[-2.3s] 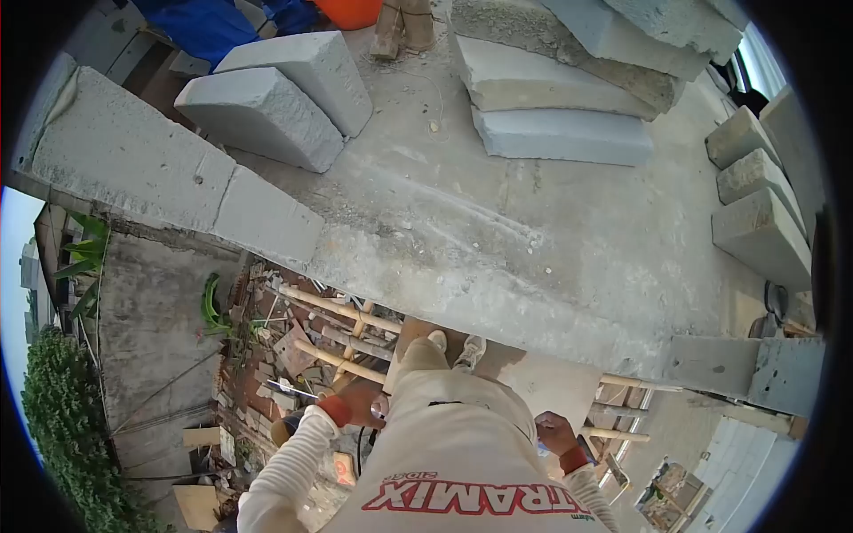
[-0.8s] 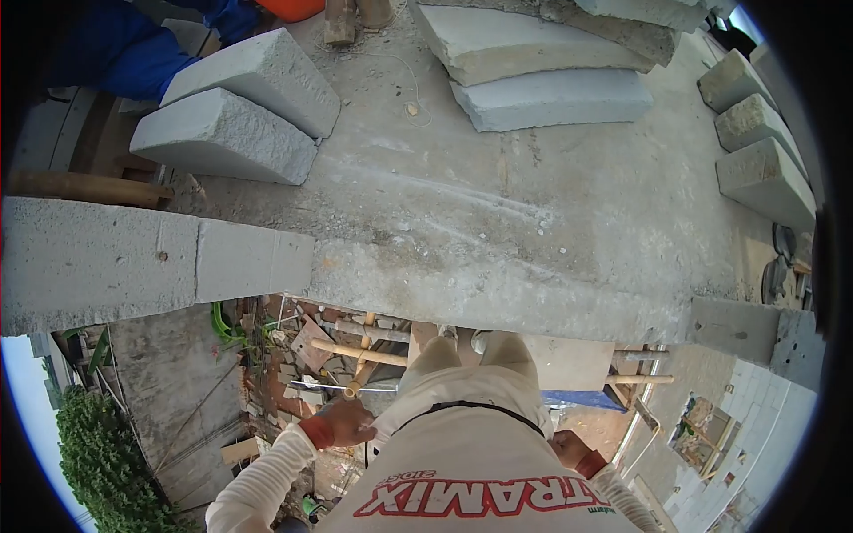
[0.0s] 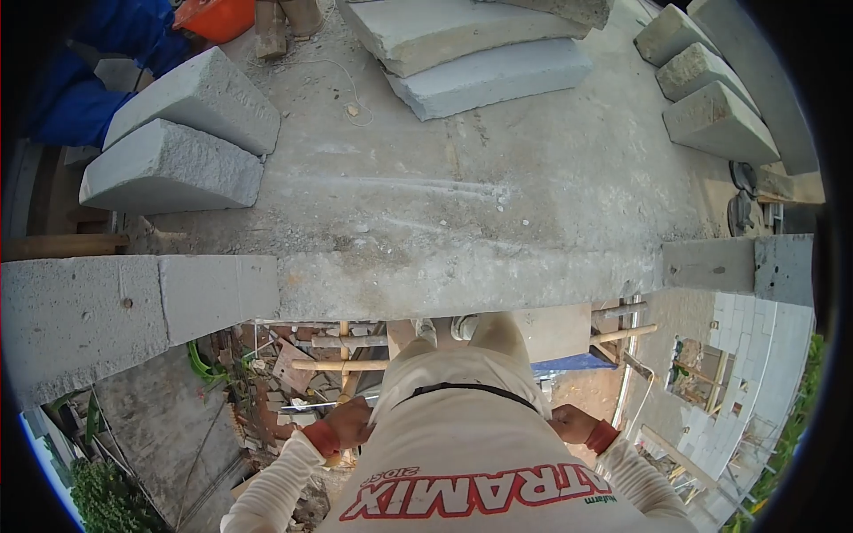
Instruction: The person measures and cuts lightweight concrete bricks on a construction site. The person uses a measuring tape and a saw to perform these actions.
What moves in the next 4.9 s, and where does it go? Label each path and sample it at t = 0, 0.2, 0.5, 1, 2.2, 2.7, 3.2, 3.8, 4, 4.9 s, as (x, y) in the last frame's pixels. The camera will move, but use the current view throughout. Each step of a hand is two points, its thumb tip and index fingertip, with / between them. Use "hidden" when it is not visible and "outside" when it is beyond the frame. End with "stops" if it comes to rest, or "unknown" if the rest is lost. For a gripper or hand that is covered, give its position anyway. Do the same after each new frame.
left hand: (378, 430)/(376, 425) (379, 405)/(380, 390) (370, 248)/(353, 228) (347, 251)/(332, 235) (380, 243)/(348, 211) unknown
right hand: (545, 426)/(542, 431) (563, 379)/(561, 377) (599, 227)/(597, 210) (595, 222)/(598, 204) (593, 233)/(602, 211) unknown

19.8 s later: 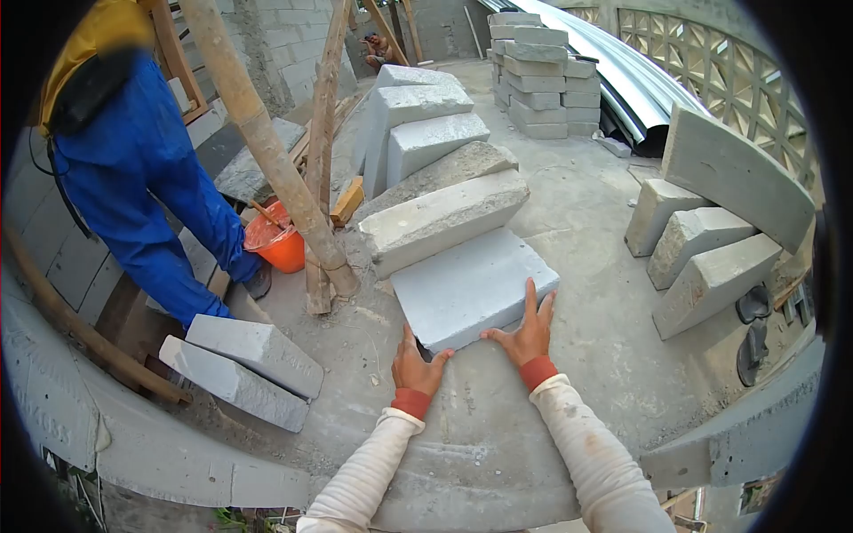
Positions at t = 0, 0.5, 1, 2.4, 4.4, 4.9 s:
pale blue-gray concrete brick: (473, 286) (470, 256) (481, 244) stops
left hand: (449, 355)/(404, 325) (452, 316)/(408, 290) (424, 376)/(397, 345) (364, 454)/(351, 421) unknown
right hand: (482, 338)/(534, 283) (481, 300)/(527, 248) (498, 335)/(523, 305) (571, 455)/(592, 408) unknown

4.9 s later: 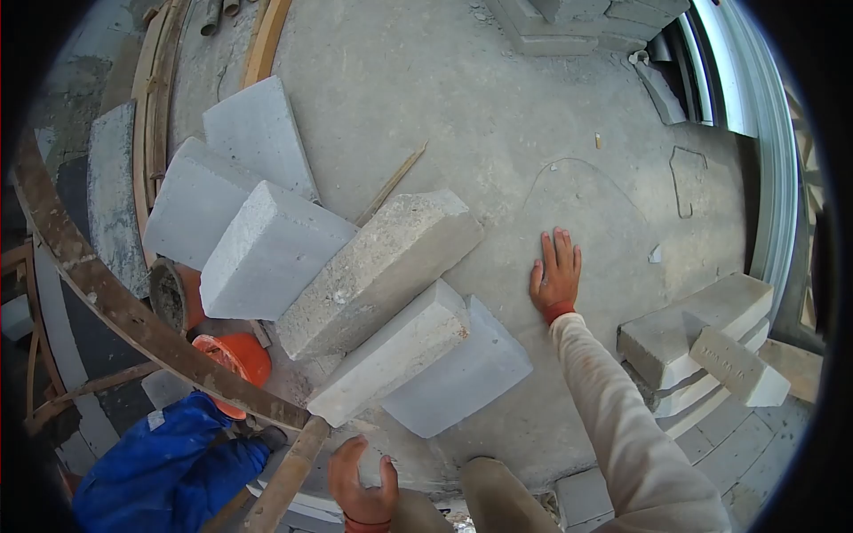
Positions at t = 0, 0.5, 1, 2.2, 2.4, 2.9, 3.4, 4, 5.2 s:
light gray concrete brick: (193, 200) (193, 200) (193, 200) (193, 200) (193, 200) (193, 200) (193, 200) (193, 200) (197, 217)
left hand: (388, 464)/(365, 442) (403, 387)/(379, 341) (412, 399)/(375, 342) unknown

